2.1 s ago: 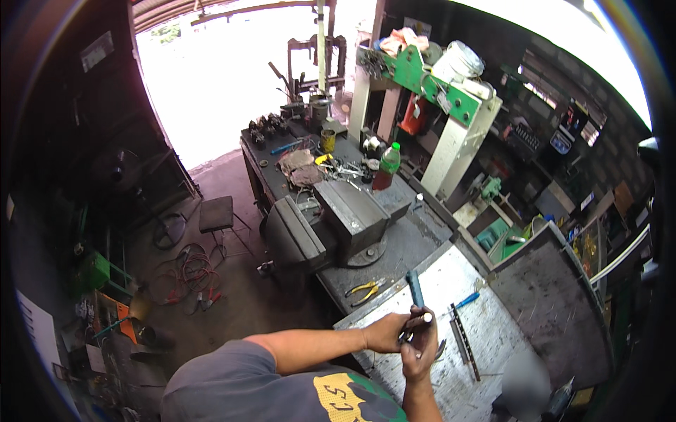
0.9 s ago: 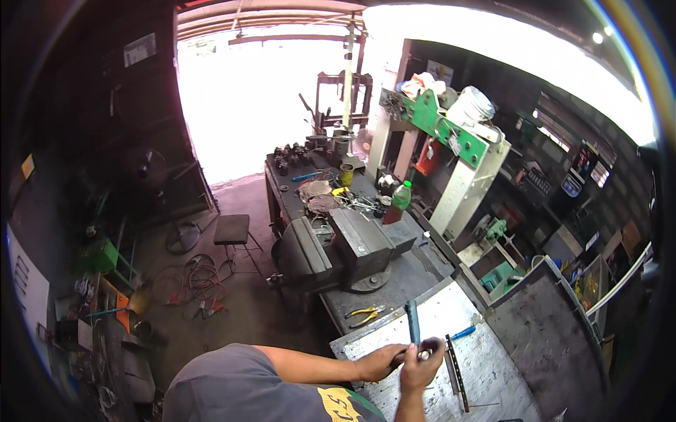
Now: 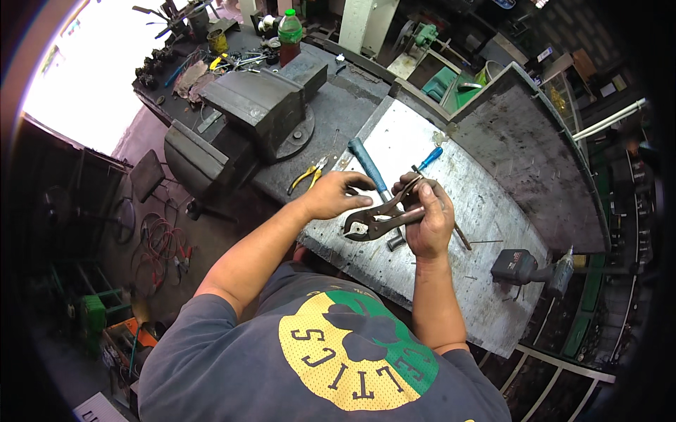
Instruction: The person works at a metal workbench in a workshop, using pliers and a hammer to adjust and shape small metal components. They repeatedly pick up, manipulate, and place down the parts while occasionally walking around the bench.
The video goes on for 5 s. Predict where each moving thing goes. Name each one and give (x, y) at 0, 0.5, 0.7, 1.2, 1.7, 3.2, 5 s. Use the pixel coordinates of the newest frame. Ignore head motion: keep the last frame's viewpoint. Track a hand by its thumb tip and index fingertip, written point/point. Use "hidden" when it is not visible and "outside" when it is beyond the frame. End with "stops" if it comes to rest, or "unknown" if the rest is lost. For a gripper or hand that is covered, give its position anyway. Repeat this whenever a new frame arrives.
large metal locking pliers: (382, 217) (378, 215) (373, 221) (370, 221) (377, 220) (373, 218) (334, 190)
left hand: (367, 207)/(371, 192) (347, 244)/(350, 213) (348, 240)/(351, 215) (348, 240)/(352, 216) (368, 244)/(376, 217) (362, 233)/(369, 212) (335, 220)/(343, 193)
right hand: (423, 191)/(412, 184) (402, 207)/(406, 172) (397, 212)/(403, 174) (384, 216)/(397, 176) (373, 203)/(378, 192) (360, 221)/(362, 201) (329, 212)/(342, 186)

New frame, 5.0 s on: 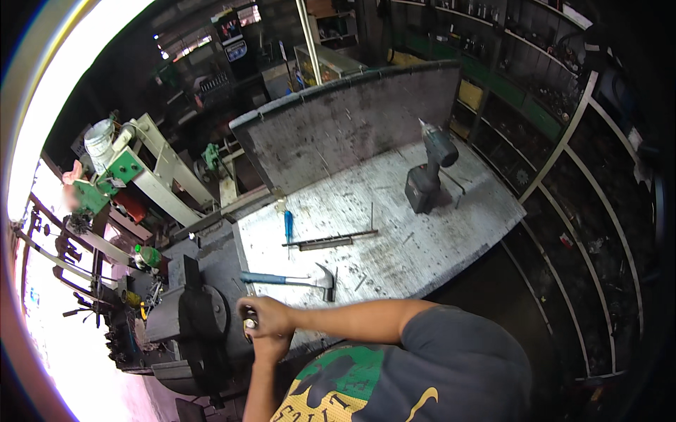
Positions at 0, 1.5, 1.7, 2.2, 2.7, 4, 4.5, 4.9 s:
large metal locking pliers: (250, 319) (269, 306) (275, 299) (282, 304) (289, 304) (287, 308) stops
left hand: (280, 328)/(264, 311) (295, 321)/(279, 308) (290, 310)/(277, 312) (291, 317)/(280, 317) (301, 311)/(281, 303) (307, 331)/(306, 296) (301, 334)/(301, 302) (305, 323)/(293, 307)
right hand: (252, 334)/(243, 315) (275, 317)/(255, 306) (267, 321)/(254, 295) (268, 325)/(264, 304) (268, 319)/(270, 297) (266, 321)/(263, 300) (280, 328)/(274, 311) (266, 323)/(274, 309)

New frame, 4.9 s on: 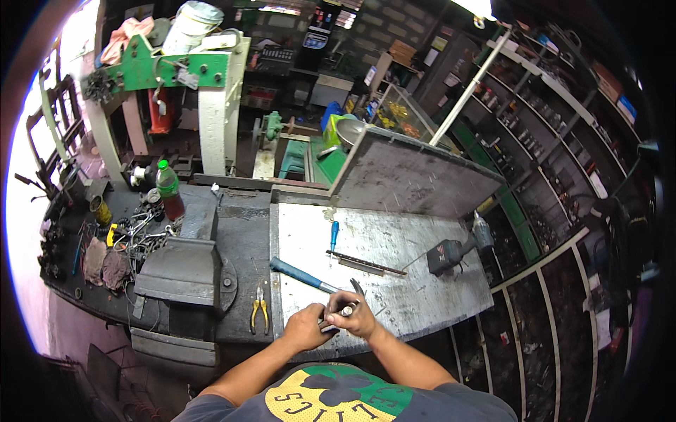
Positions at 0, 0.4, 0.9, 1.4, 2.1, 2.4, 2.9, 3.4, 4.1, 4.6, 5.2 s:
large metal locking pliers: (336, 318) (339, 306) (321, 305) (299, 297) (296, 312) (291, 305) (316, 306) (316, 305) (320, 313) (308, 311) (317, 304)
left hand: (335, 331)/(326, 312) (332, 325)/(319, 313) (323, 317)/(313, 305) (307, 319)/(296, 310) (309, 331)/(301, 308) (307, 324)/(297, 310) (313, 318)/(295, 315) (321, 320)/(298, 317) (327, 332)/(314, 310) (316, 330)/(307, 310) (323, 320)/(306, 311)
right hand: (329, 323)/(335, 310) (317, 315)/(329, 304) (311, 326)/(319, 289) (309, 323)/(306, 292) (306, 330)/(295, 311) (296, 333)/(293, 306) (309, 321)/(313, 302) (311, 329)/(311, 308) (329, 324)/(314, 304) (320, 331)/(305, 307) (311, 319)/(313, 298)

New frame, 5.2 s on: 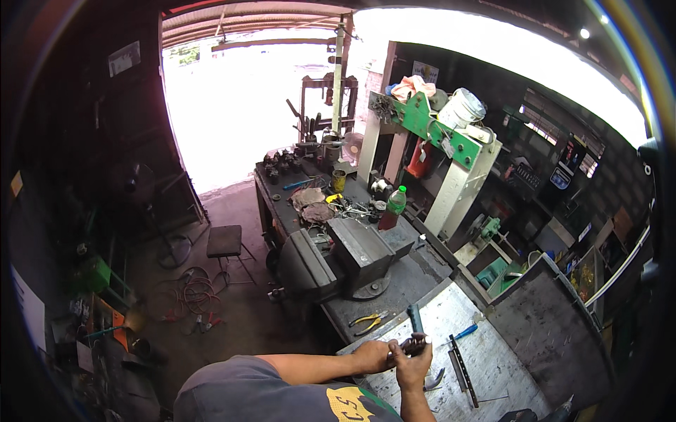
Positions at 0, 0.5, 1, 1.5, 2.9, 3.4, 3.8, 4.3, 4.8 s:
large metal locking pliers: (407, 348) (406, 352) (399, 352) (406, 347) (429, 356) (424, 362) (426, 364) (422, 362) (419, 359)
thin metal nail: hidden hidden hidden hidden (390, 362) (384, 341) (392, 331) (389, 324) (387, 323)
left hand: (395, 366)/(394, 350) (394, 368)/(401, 348) (390, 371)/(401, 347) (393, 368)/(396, 352) (391, 367)/(391, 363) (387, 347)/(384, 342) (395, 336)/(396, 334) (392, 328)/(394, 326) (394, 337)/(406, 343)
right hand: (394, 345)/(411, 336) (399, 347)/(410, 338) (395, 352)/(405, 335) (402, 347)/(409, 331) (454, 345)/(459, 335) (465, 371)/(462, 364) (466, 386)/(459, 375) (460, 390)/(454, 375) (453, 386)/(446, 375)

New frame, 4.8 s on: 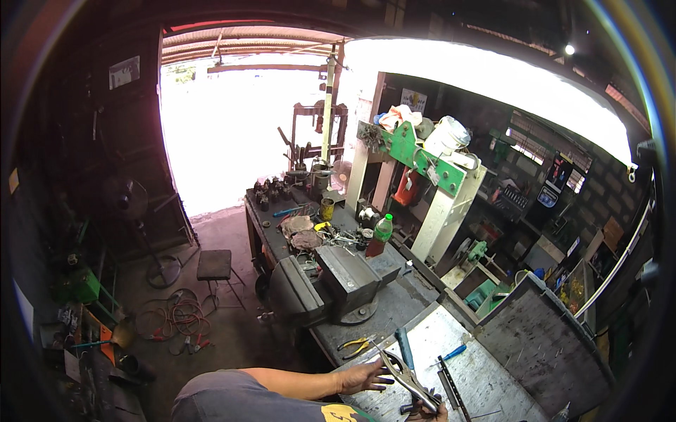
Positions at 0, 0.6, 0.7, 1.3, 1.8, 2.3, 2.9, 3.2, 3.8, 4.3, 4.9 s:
large metal locking pliers: (408, 380) (404, 373) (404, 370) (400, 382) (397, 378) (419, 380) (435, 386) (445, 402) (435, 403) stops
thin metal nail: (375, 346) hidden hidden hidden hidden (434, 348) (435, 364) hidden hidden hidden hidden
left hand: (382, 359)/(394, 365) (401, 359)/(412, 367) (406, 359)/(411, 364) (400, 390)/(396, 402) (397, 392)/(388, 403) (406, 389)/(406, 386) (398, 403)/(411, 386) (365, 402)/(379, 394) (371, 403)/(377, 397) (375, 397)/(381, 393) (380, 400)/(383, 397)
right hand: (444, 404)/(436, 394) (423, 411)/(409, 399) (405, 410)/(399, 401) (399, 398)/(396, 401) (399, 397)/(397, 398) (409, 397)/(406, 393) (409, 407)/(408, 407) (416, 421)/(419, 421) (412, 421)/outside stops

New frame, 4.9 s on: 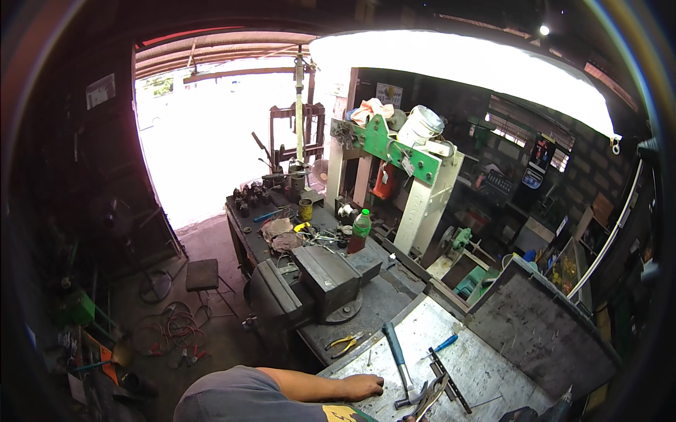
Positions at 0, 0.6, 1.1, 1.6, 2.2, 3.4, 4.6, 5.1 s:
large metal locking pliers: (431, 396) (431, 396) (430, 397) (443, 402) outside outside outside outside
left hand: (374, 397)/(377, 393) (371, 400)/(378, 393) (370, 400)/(378, 392) (370, 401)/(377, 393) (364, 396)/(371, 390) (333, 395)/(344, 396) outside outside
right hand: (410, 416)/(410, 418) (410, 416)/(409, 419) (410, 416)/(409, 417) (416, 421)/outside outside outside outside outside

